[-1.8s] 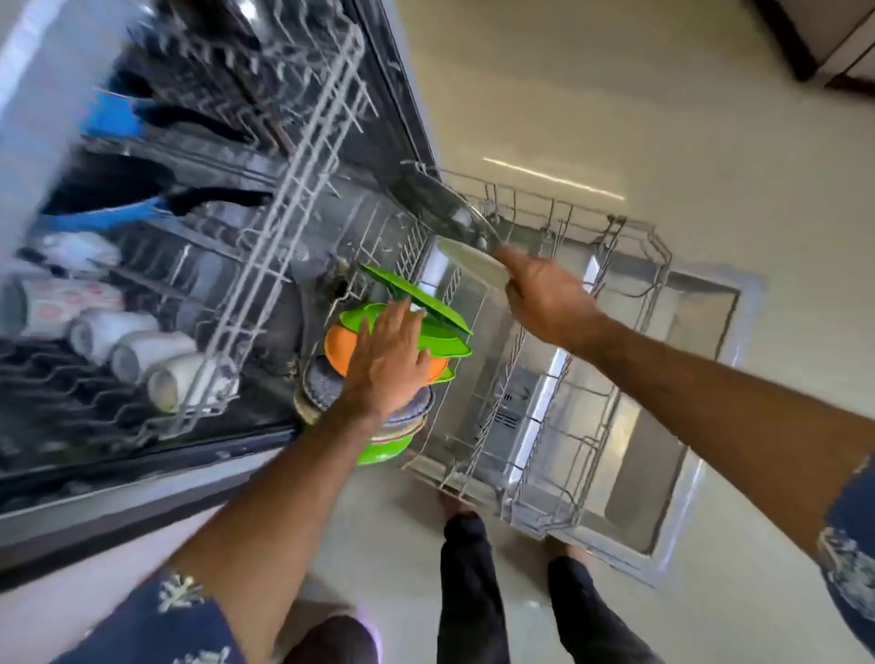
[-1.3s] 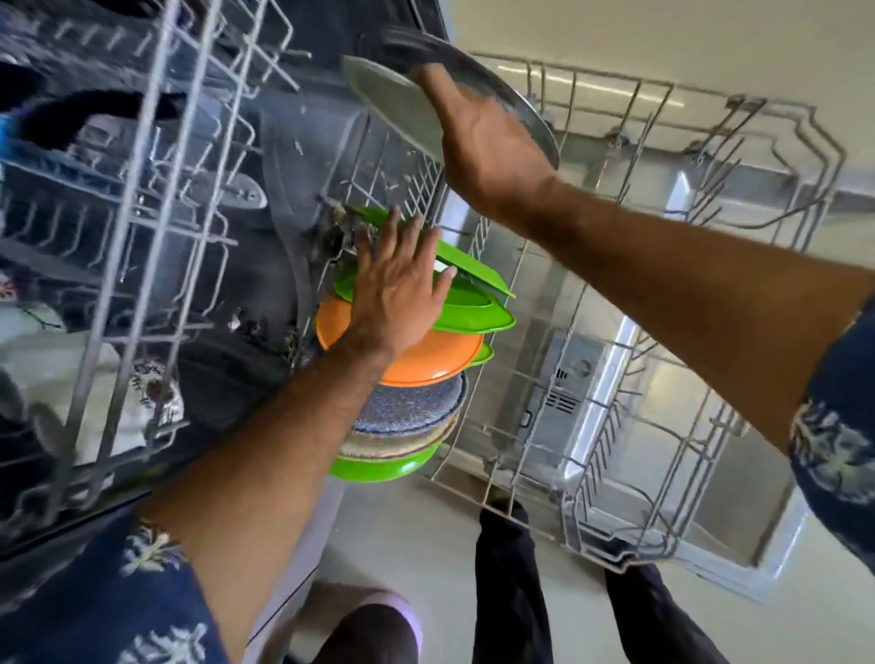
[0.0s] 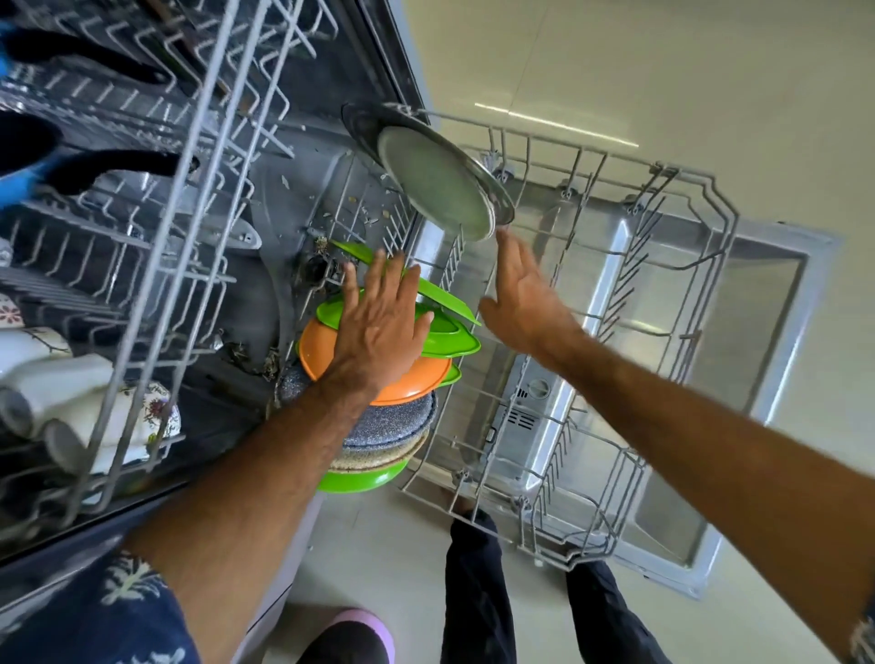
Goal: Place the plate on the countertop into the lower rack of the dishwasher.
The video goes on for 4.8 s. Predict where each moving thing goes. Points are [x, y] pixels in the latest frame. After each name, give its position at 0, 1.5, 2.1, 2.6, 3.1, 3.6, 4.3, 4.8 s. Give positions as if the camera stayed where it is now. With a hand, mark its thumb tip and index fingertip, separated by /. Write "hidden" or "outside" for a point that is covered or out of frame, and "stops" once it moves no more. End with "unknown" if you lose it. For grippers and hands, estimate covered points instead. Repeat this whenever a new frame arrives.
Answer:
round bright green plate: hidden hidden hidden outside hidden hidden hidden [449, 220]

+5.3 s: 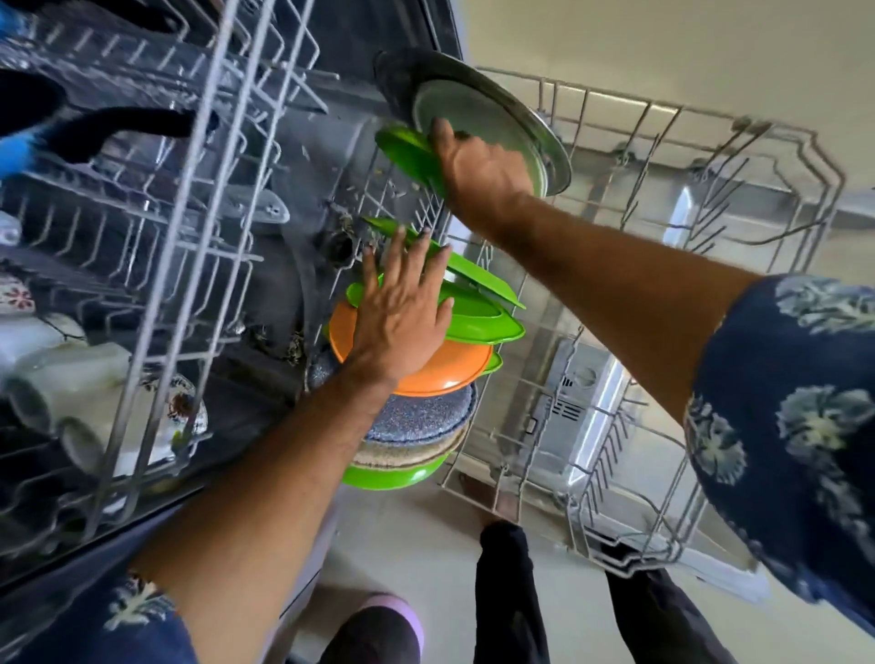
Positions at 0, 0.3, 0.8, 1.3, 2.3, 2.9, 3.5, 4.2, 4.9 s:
round bright green plate: [414, 159] [420, 177] [445, 191] stops
left hand: [449, 295]/[439, 243] [447, 296]/[439, 244] [456, 308]/[442, 246] [526, 653]/[438, 487] unknown
right hand: [454, 161]/[440, 116] [462, 189]/[448, 142] [516, 245]/[505, 190] outside/[517, 437] unknown

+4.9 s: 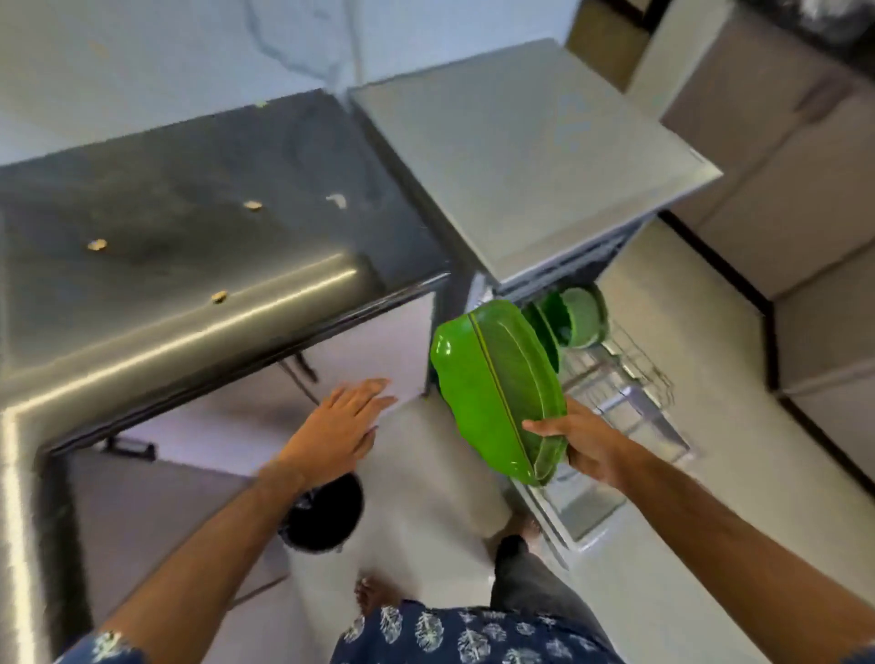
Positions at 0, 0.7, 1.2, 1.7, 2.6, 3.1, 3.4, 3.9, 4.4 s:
green leaf-shaped plate: [499, 390] [600, 346] [557, 324] [552, 319] [552, 326] stops
left hand: [371, 433]/[389, 402] [563, 353]/[566, 342] [531, 349]/[546, 333] [531, 346]/[553, 329] [583, 347]/[574, 322] [518, 385]/[499, 339] [334, 463]/[299, 417] outside outside
right hand: [525, 433]/[515, 404] [621, 374]/[612, 356] [567, 358]/[570, 338] [560, 350]/[566, 330] [590, 366]/[602, 339] [566, 385]/[563, 341] [417, 419]/[402, 363] [39, 448]/outside outside

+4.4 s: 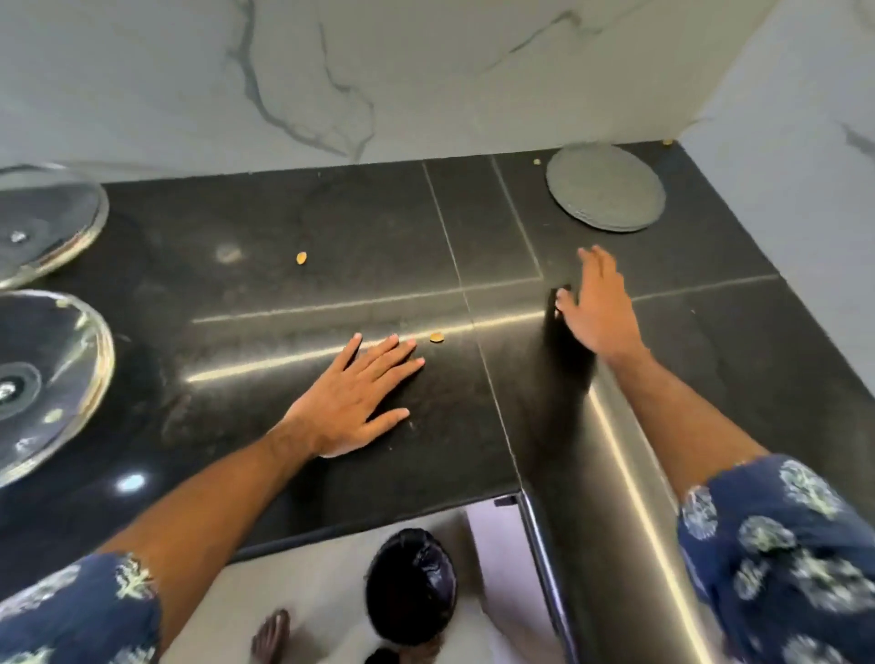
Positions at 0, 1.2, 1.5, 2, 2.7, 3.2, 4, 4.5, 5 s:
grey speckled plate: [606, 186] [598, 181] [586, 186] [587, 314] outside hidden outside outside outside
left hand: [405, 409]/[417, 355] [404, 403]/[417, 351] [402, 405]/[414, 354] [395, 401]/[413, 365] outside outside outside outside outside
right hand: [565, 293]/[587, 256] [616, 221]/[614, 200] [636, 235]/[624, 213] [607, 359]/[568, 312] outside unknown

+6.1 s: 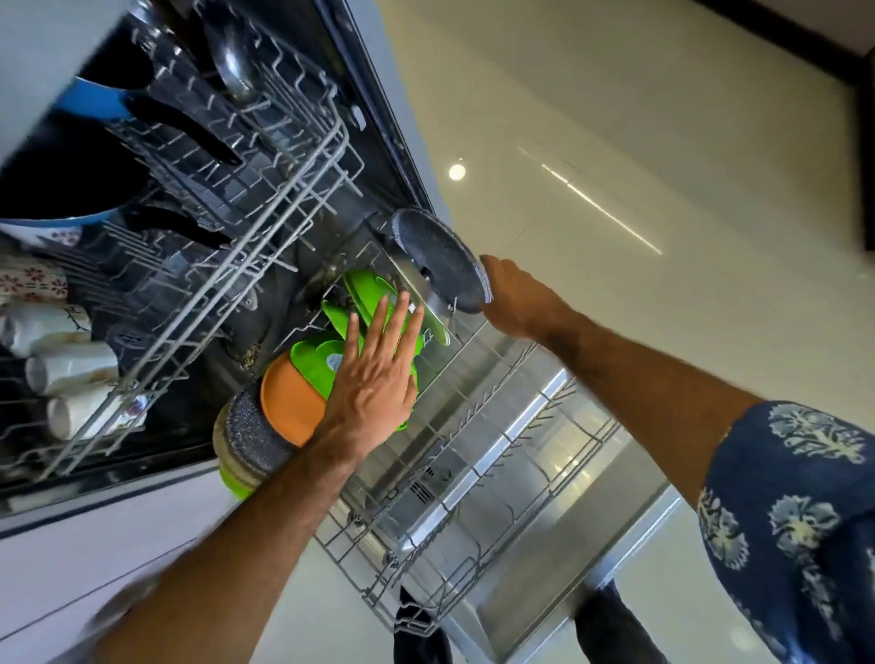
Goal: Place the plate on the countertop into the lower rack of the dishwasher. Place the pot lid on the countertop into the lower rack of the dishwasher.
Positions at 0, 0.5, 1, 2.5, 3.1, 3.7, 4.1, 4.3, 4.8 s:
left hand: [411, 375]/[412, 306] outside/[318, 602] unknown
right hand: [464, 300]/[474, 269] outside/[398, 511] unknown

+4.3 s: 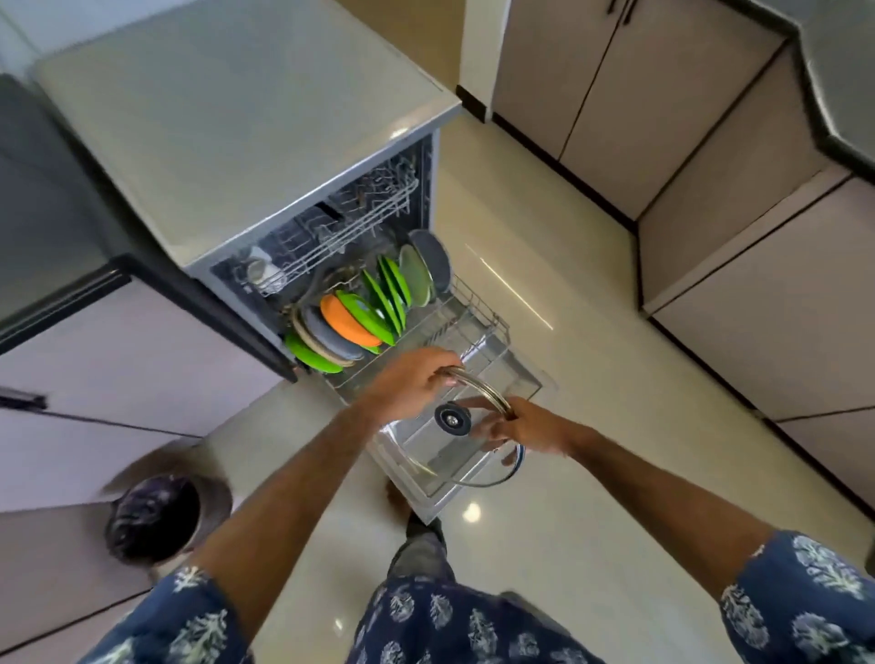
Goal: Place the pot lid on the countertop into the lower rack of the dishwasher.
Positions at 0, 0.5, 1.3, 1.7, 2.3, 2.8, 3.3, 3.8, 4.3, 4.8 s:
large glass pot lid: [462, 426] [491, 329] [481, 304] [468, 317] [470, 314] [461, 311] [461, 311] hidden hidden hidden
left hand: [451, 381]/[453, 380] [444, 348]/[443, 336] [472, 349]/[442, 322] [465, 357]/[443, 323] [467, 349]/[446, 322] [479, 354]/[439, 333] outside outside unknown
right hand: [487, 433]/[462, 403] [510, 331]/[506, 330] [487, 300]/[489, 304] [477, 321]/[475, 311] [481, 330]/[479, 305] [484, 352]/[465, 309] [343, 584]/[277, 529] outside unknown

